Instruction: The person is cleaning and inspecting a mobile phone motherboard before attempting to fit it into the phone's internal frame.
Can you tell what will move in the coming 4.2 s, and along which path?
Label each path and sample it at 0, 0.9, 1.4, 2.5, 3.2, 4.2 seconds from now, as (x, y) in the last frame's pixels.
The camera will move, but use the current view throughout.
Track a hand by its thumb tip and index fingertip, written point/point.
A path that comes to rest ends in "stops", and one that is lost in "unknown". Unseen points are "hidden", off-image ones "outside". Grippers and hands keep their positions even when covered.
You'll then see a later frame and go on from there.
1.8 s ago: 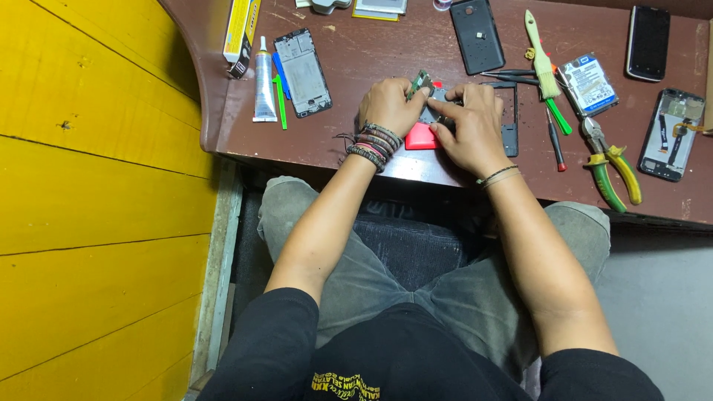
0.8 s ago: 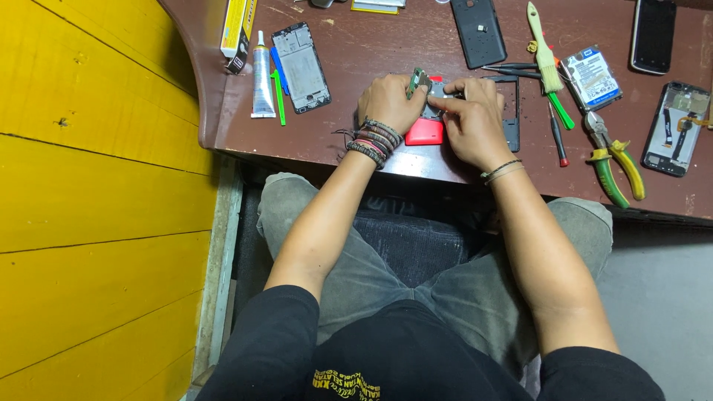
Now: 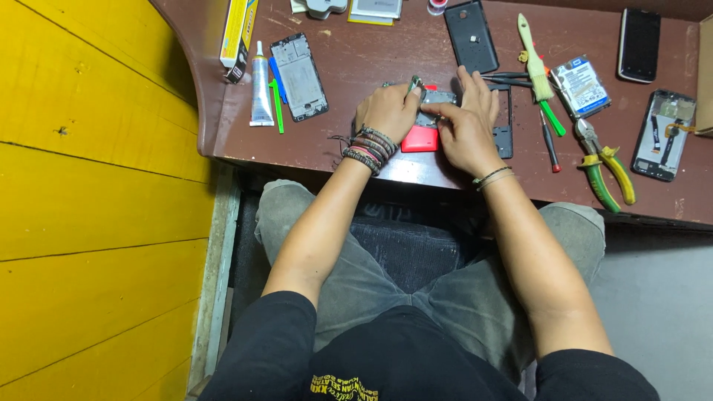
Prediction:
right hand: (447, 125)/(422, 108) (441, 125)/(423, 107) (435, 123)/(422, 107) stops

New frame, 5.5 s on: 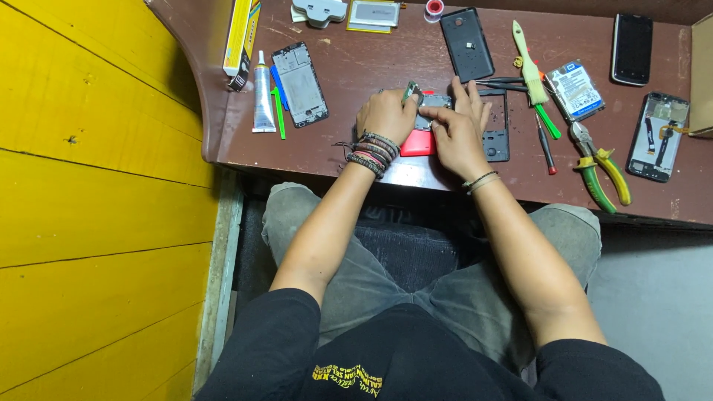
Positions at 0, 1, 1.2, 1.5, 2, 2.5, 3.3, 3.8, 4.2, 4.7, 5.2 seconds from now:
grey phone internal frame with green strip: (421, 111) (421, 111) (421, 111) (421, 111) (421, 111) (421, 111) (421, 111) (421, 111) (414, 115) stops
left hand: (413, 97)/(407, 114) (410, 99)/(402, 120) (410, 99)/(402, 121) (412, 98)/(404, 117) (414, 99)/(405, 114) (415, 100)/(405, 112) (423, 98)/(409, 116) (426, 109)/(411, 118) (409, 118)/(406, 112) (396, 116)/(393, 85) (409, 152)/(397, 95)
right hand: (434, 124)/(420, 111) (439, 127)/(418, 112) (438, 129)/(419, 113) (435, 128)/(419, 113) (430, 126)/(418, 113) (429, 127)/(419, 113) (428, 126)/(423, 113) (428, 124)/(425, 114) (434, 116)/(430, 108) (420, 112)/(428, 117) (427, 112)/(440, 117)

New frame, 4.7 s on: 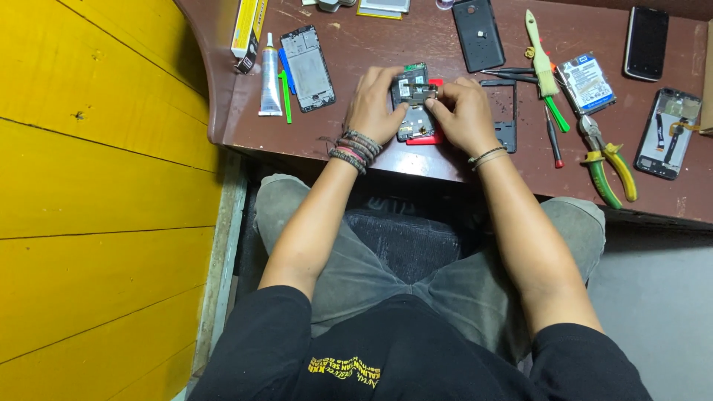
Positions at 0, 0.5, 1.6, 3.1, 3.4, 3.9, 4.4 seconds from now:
left hand: (404, 103)/(403, 71) (416, 141)/(406, 81) (406, 97)/(407, 95) (417, 107)/(412, 99) (416, 104)/(412, 102) (419, 103)/(415, 98) (414, 103)/(410, 99)

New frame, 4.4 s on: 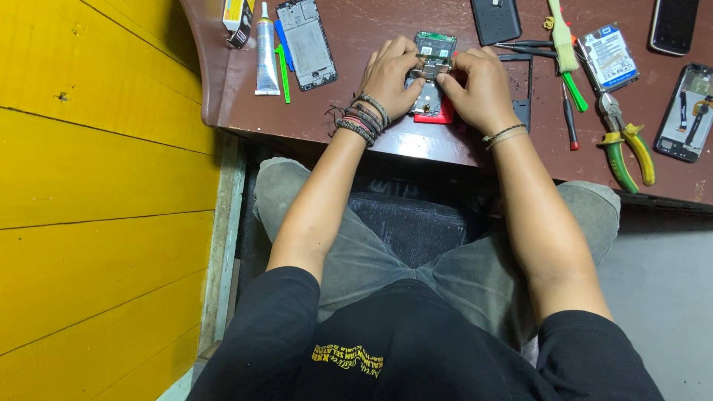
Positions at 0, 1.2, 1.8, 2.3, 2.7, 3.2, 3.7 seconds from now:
left hand: (421, 77)/(417, 73) (412, 120)/(411, 63) (422, 80)/(415, 63) (423, 71)/(414, 63) stops

